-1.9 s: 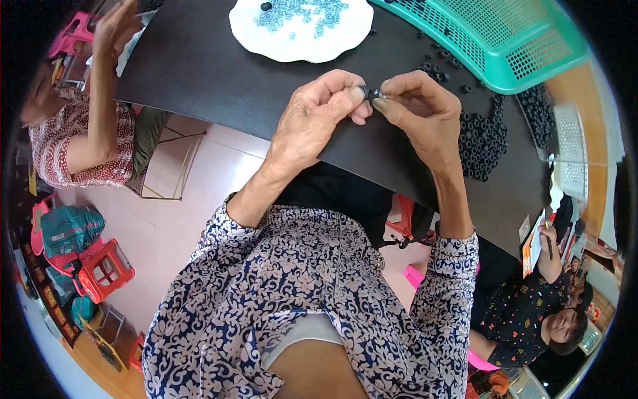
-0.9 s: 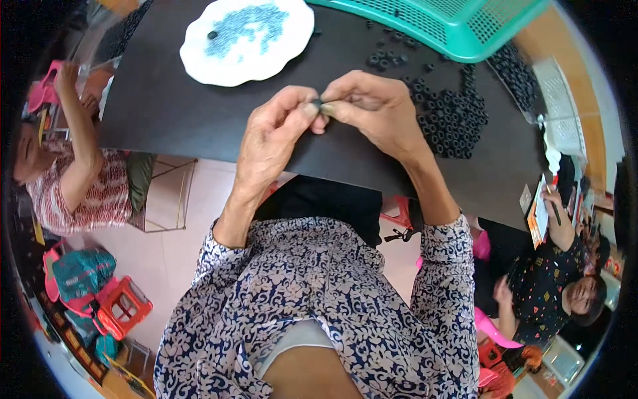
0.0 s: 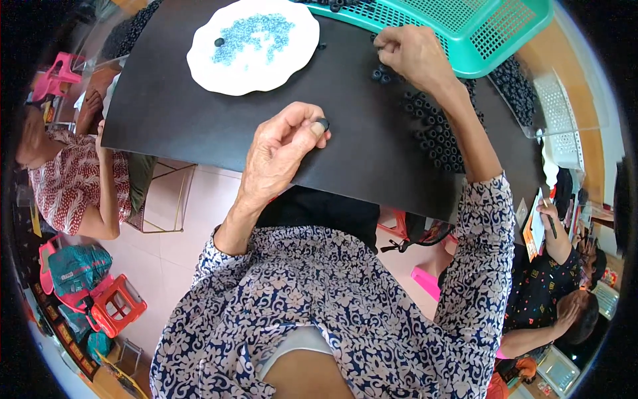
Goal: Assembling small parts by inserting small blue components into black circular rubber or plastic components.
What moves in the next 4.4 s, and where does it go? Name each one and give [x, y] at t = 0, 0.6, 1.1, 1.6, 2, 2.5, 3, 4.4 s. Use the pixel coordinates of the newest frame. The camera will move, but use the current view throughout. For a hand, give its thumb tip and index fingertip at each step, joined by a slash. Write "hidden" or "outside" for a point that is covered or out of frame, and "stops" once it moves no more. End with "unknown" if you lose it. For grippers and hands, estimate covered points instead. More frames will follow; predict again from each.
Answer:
black rubber ring: [322, 125] [322, 118] [323, 118] [323, 117] [327, 114] [336, 109] stops
left hand: [319, 124]/[323, 127] [319, 120]/[325, 121] [319, 120]/[326, 120] [318, 119]/[327, 119] [322, 114]/[331, 115] [330, 109]/[339, 110] [327, 108]/[337, 110] [333, 113]/[346, 110]
right hand: [385, 48]/[382, 39] [347, 115]/[345, 105] [355, 112]/[338, 99] [353, 121]/[343, 102] [358, 116]/[351, 97] [356, 120]/[354, 101] stops

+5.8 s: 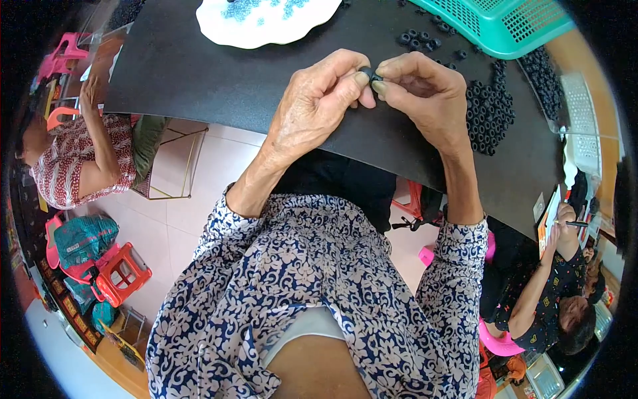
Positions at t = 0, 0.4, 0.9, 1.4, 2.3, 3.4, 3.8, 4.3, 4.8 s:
black rubber ring: [366, 74] [366, 76] [369, 80] [367, 81] [381, 82] [401, 93] [389, 79] [390, 84] [382, 89]
small black plastic insert: [376, 79] [376, 81] [378, 86] [377, 87] [388, 90] [393, 83] [394, 81] hidden hidden
left hand: [362, 76]/[371, 74] [361, 77]/[373, 77] [364, 81]/[376, 83] [359, 82]/[374, 82] [380, 82]/[387, 85] [397, 95]/[406, 91] [382, 78]/[395, 79] [387, 85]/[397, 86] [375, 81]/[389, 87]
right hand: [381, 88]/[380, 76] [382, 95]/[381, 79] [380, 97]/[380, 81] [376, 99]/[379, 83] [388, 102]/[392, 84] [400, 105]/[408, 87] [394, 106]/[398, 77] [400, 92]/[400, 82] [383, 102]/[382, 84]

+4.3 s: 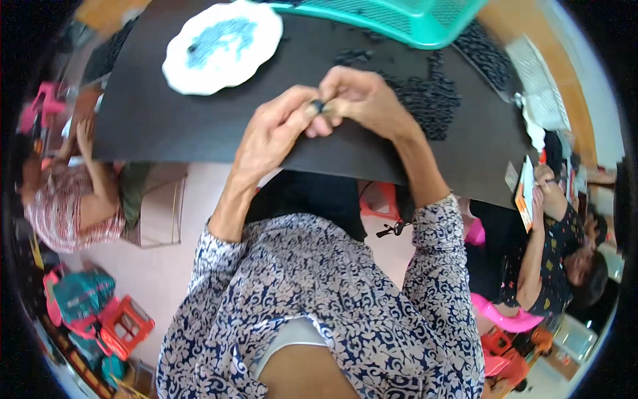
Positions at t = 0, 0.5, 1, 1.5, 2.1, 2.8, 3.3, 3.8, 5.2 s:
black rubber ring: hidden [367, 56] [367, 56] [364, 56] [309, 97] [307, 99] [314, 91] [278, 92] hidden
left hand: [312, 107]/[324, 106] [302, 107]/[318, 108] [305, 103]/[317, 107] [309, 107]/[321, 111] [299, 96]/[313, 94] [309, 104]/[314, 90] [310, 95]/[318, 83] [288, 102]/[290, 102] [281, 116]/[279, 112]
right hand: [327, 110]/[325, 102] [311, 124]/[308, 108] [482, 40]/[484, 38] [377, 58]/[367, 45] [324, 104]/[316, 83] [329, 110]/[322, 91] [331, 105]/[316, 84] [305, 89]/[295, 74] [227, 52]/[221, 50]

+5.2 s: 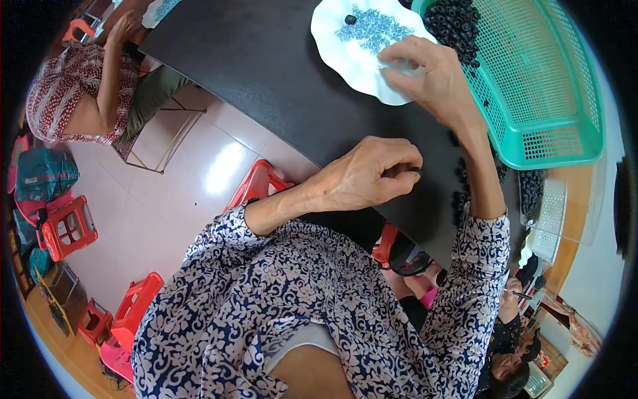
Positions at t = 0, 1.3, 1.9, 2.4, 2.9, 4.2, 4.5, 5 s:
small black plastic insert: hidden hidden [467, 161] [467, 161] [464, 143] [426, 169] [424, 173] [425, 183]
left hand: [412, 178]/[410, 170] [416, 179]/[417, 176] [418, 187]/[419, 179] [415, 175]/[415, 175] [420, 174]/[418, 173] [424, 170]/[422, 166] [425, 174]/[424, 172] [423, 185]/[426, 177]
right hand: [395, 66]/[389, 57] [428, 188]/[432, 172] [428, 190]/[426, 179] [441, 192]/[440, 182] [470, 151]/[474, 144] [428, 183]/[435, 174] [424, 185]/[431, 175] [426, 193]/[434, 184]

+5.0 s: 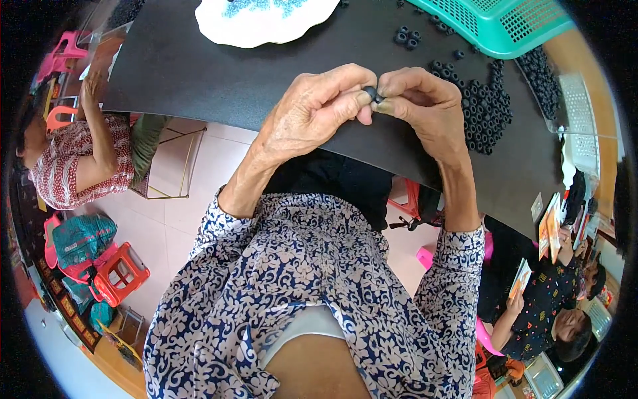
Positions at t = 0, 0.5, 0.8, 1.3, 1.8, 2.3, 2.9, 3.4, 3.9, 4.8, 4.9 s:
left hand: [368, 98]/[374, 90] [368, 104]/[379, 95] [367, 105]/[373, 99] [366, 95]/[373, 90] [367, 99]/[376, 100] [371, 98]/[379, 101] [376, 110]/[383, 109] [368, 110]/[377, 107] [366, 104]/[372, 102] [360, 104]/[363, 105] [360, 104]/[363, 105]
right hand: [382, 108]/[386, 93] [383, 115]/[384, 94] [379, 112]/[381, 94] [381, 116]/[381, 88] [382, 113]/[379, 95] [515, 77]/[512, 67] [467, 37]/[459, 26] [487, 56]/[481, 46] [535, 112]/[547, 116] [529, 102]/[533, 114] [529, 102]/[532, 113]

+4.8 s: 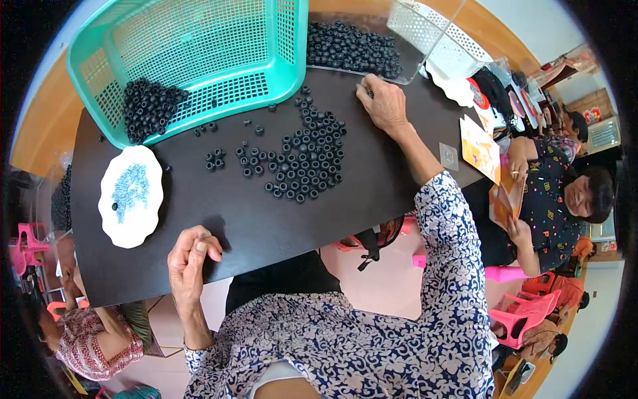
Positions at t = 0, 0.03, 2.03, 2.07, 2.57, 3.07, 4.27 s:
black rubber ring: [259, 131] [259, 131] [259, 131] [259, 131] [256, 126] [206, 207] [204, 225]
left hand: [201, 240]/[210, 235] [201, 240]/[210, 235] [210, 242]/[218, 236] [210, 243]/[217, 236] [210, 240]/[218, 234] [200, 219]/[202, 200] [197, 233]/[205, 224]
right hand: [358, 86]/[370, 91] [357, 86]/[369, 92] [352, 49]/[355, 44] [336, 58]/[338, 55] [265, 131]/[258, 118] [211, 213]/[202, 202] [164, 188]/[159, 185]

